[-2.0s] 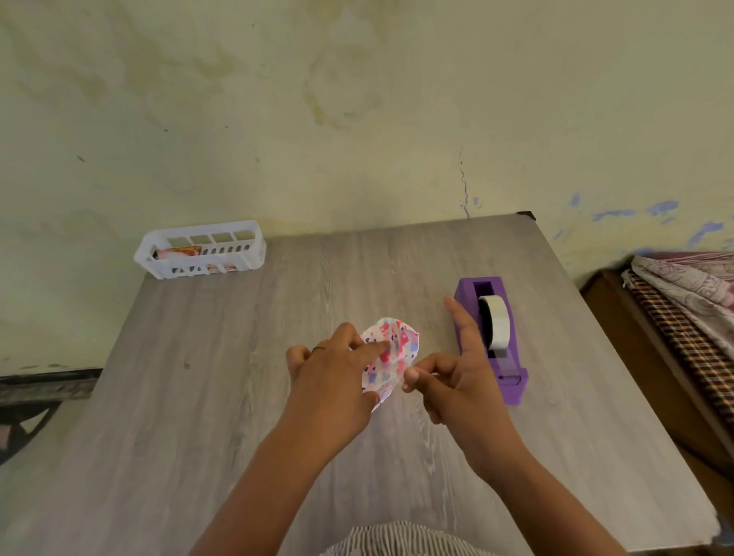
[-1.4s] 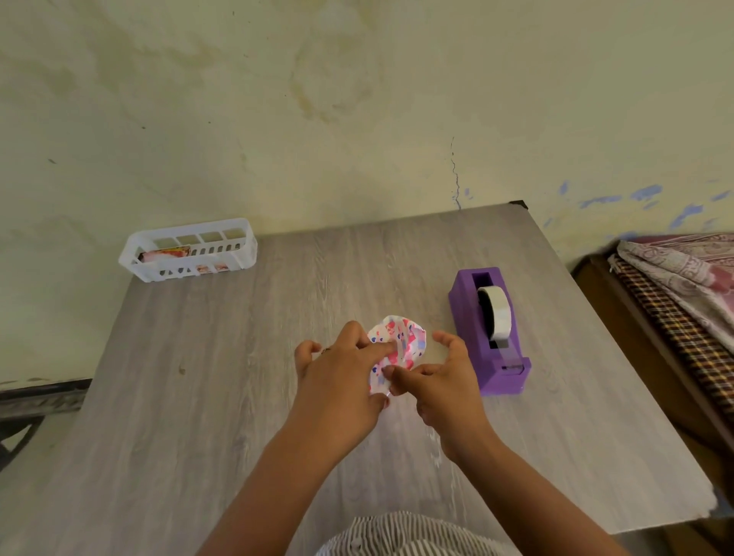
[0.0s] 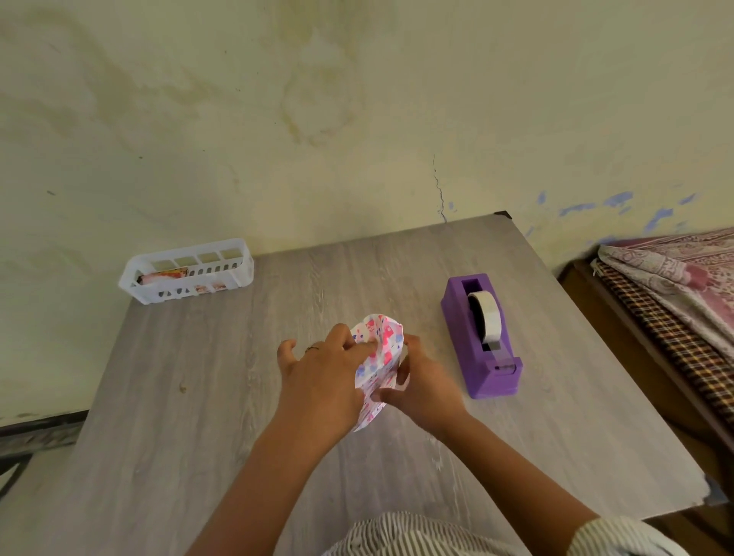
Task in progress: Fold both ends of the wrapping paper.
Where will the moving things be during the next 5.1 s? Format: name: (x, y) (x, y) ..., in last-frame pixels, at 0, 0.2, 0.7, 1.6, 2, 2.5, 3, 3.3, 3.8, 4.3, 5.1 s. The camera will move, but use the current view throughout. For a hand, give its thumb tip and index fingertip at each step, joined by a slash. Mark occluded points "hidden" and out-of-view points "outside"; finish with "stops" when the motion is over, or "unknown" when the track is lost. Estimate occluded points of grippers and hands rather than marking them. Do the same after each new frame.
box wrapped in heart-patterned paper: (376, 365) (376, 371) (352, 395) (351, 410) (353, 416) (353, 419) (354, 415) (351, 421) (352, 422) (354, 417) (353, 413)
left hand: (367, 378)/(374, 329) (361, 386)/(379, 341) (356, 377)/(345, 350) (345, 356)/(337, 333) (344, 339)/(336, 343) (343, 384)/(345, 359) (349, 395)/(338, 356) (345, 395)/(334, 357) (339, 387)/(332, 365) (343, 378)/(346, 356) (364, 460)/(350, 348)
right hand: (367, 390)/(391, 335) (372, 393)/(380, 312) (343, 419)/(372, 352) (340, 378)/(346, 355) (340, 379)/(349, 358) (340, 379)/(345, 364) (342, 381)/(344, 347) (351, 372)/(345, 366) (340, 440)/(343, 398) (334, 430)/(351, 394) (377, 468)/(356, 387)

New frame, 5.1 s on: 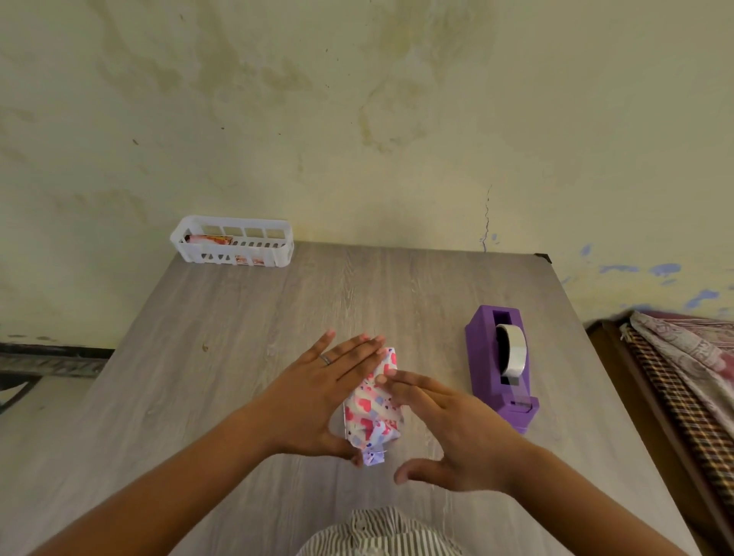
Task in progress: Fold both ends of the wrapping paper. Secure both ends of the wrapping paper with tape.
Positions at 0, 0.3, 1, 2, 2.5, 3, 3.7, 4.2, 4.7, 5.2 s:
box wrapped in heart-patterned paper: (372, 407) (373, 405) (393, 409) (408, 402) (406, 402) (403, 401) (408, 404) (393, 403) stops
piece of clear tape: hidden hidden hidden (517, 396) (516, 409) (447, 373) (401, 378) hidden hidden hidden
left hand: (372, 455)/(380, 346) (390, 441)/(388, 350) (409, 453)/(402, 358) (423, 439)/(405, 337) (421, 437)/(404, 342) (425, 443)/(396, 331) (433, 435)/(400, 337) (414, 441)/(389, 348) stops
right hand: (387, 464)/(380, 383) (386, 451)/(385, 387) (520, 385)/(516, 399) (510, 412)/(516, 402) (512, 420)/(509, 424) (453, 373)/(494, 321) (398, 366)/(434, 333) (413, 401)/(425, 394) (516, 388)/(515, 393) (516, 398)/(521, 395)

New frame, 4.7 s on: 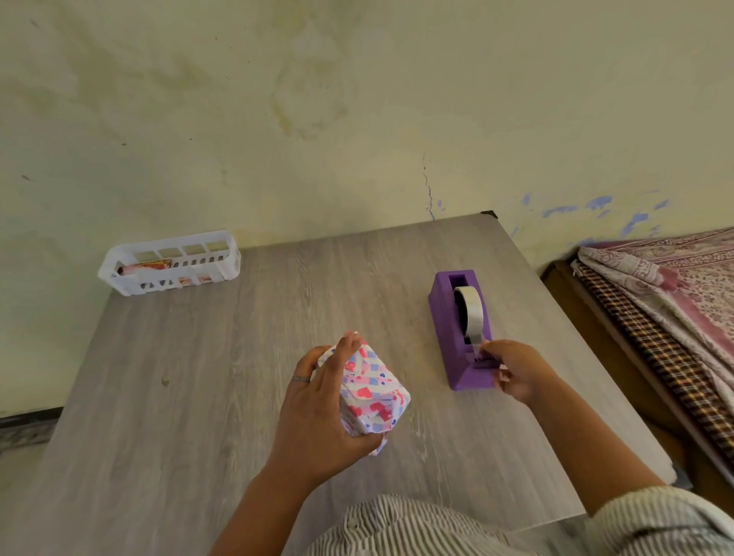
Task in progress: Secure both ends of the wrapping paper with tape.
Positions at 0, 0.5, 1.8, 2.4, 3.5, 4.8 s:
box wrapped in heart-patterned paper: (368, 392) (367, 391) (364, 393) (372, 396) (373, 396) (387, 390)
piece of clear tape: hidden (485, 344) (456, 353) (365, 348) hidden hidden
left hand: (391, 429)/(350, 339) (391, 429)/(349, 340) (393, 429)/(339, 327) (398, 429)/(343, 324) (402, 434)/(352, 331) (420, 439)/(350, 336)
right hand: (481, 347)/(482, 352) (483, 357)/(487, 353) (464, 360)/(454, 358) (359, 347)/(360, 299) (404, 359)/(403, 366) (473, 367)/(476, 365)

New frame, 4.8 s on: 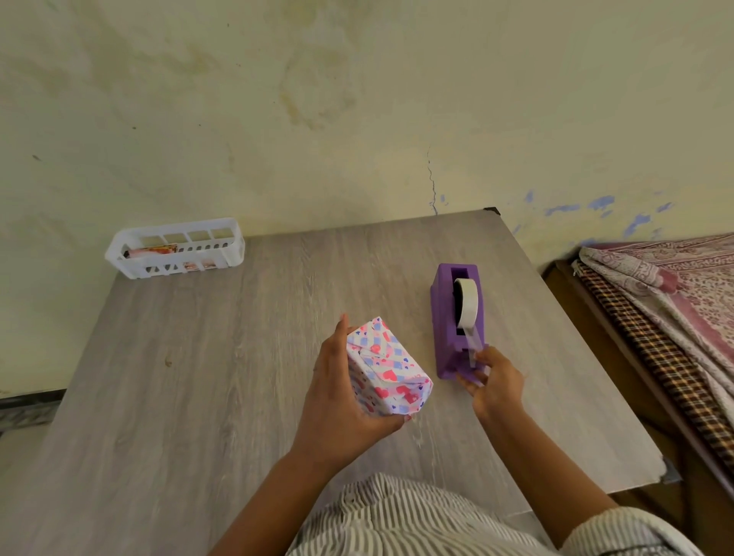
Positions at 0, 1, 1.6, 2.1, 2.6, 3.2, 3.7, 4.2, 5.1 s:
box wrapped in heart-patterned paper: (385, 371) (387, 372) (390, 377) (397, 386) (404, 396) (393, 390) (373, 379) (373, 375) (376, 383)
piece of clear tape: (475, 343) (472, 350) (437, 339) (382, 350) (384, 361) hidden hidden hidden hidden
left hand: (416, 419)/(351, 319) (416, 416)/(355, 322) (419, 413)/(362, 332) unknown
right hand: (470, 356)/(474, 354) (470, 356)/(472, 364) (441, 336)/(445, 302) (373, 343)/(390, 282) (379, 353)/(400, 310) (362, 358)/(397, 322) (395, 332)/(413, 353) (384, 439)/(388, 371) (387, 335)/(374, 314)

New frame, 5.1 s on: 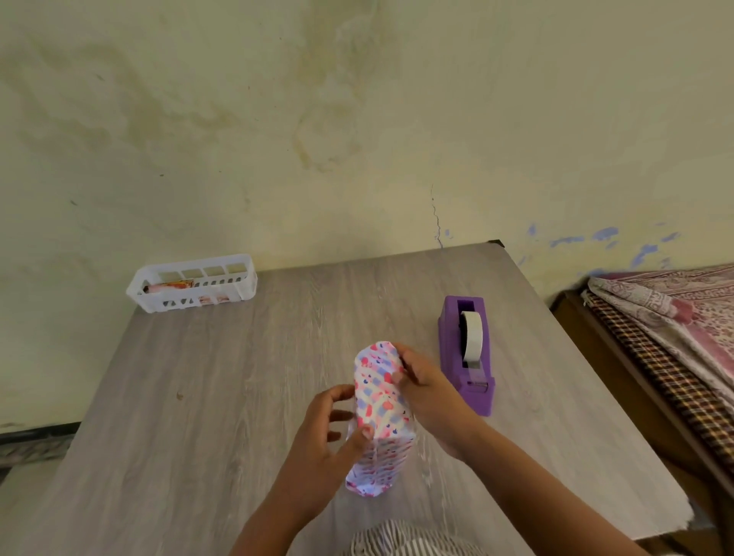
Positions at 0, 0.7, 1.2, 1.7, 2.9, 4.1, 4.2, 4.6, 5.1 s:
box wrapped in heart-patterned paper: (382, 416) (376, 424) (374, 419) (364, 429) stops
left hand: (374, 427)/(357, 387) (378, 399)/(351, 359) (370, 387)/(354, 362) (353, 362)/(363, 362) (368, 328)/(363, 297) (357, 361)/(371, 362) (359, 359)/(372, 356) (359, 354)/(361, 354) (361, 359)/(374, 338)
right hand: (392, 368)/(380, 346) (369, 354)/(362, 355) (365, 361)/(363, 354) (355, 373)/(357, 370) (353, 377)/(358, 372) (355, 373)/(361, 370) (355, 374)/(362, 370) (355, 376)/(362, 372) (360, 378)/(368, 362)

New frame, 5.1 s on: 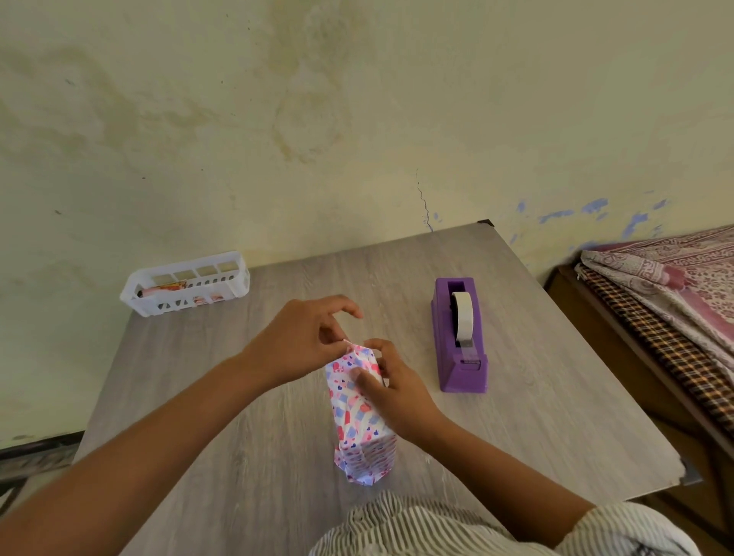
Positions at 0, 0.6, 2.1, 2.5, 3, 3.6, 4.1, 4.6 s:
left hand: (351, 345)/(362, 323) (359, 358)/(367, 350) (379, 440)/(359, 358) (375, 448)/(359, 355) (379, 434)/(362, 347) (380, 431)/(362, 349) stops
right hand: (351, 363)/(360, 347) (354, 371)/(364, 352) (355, 408)/(369, 365) (468, 345)/(482, 348) (466, 353)/(469, 355) (468, 349)/(465, 349) (472, 366)/(474, 366) (469, 371)/(469, 372)

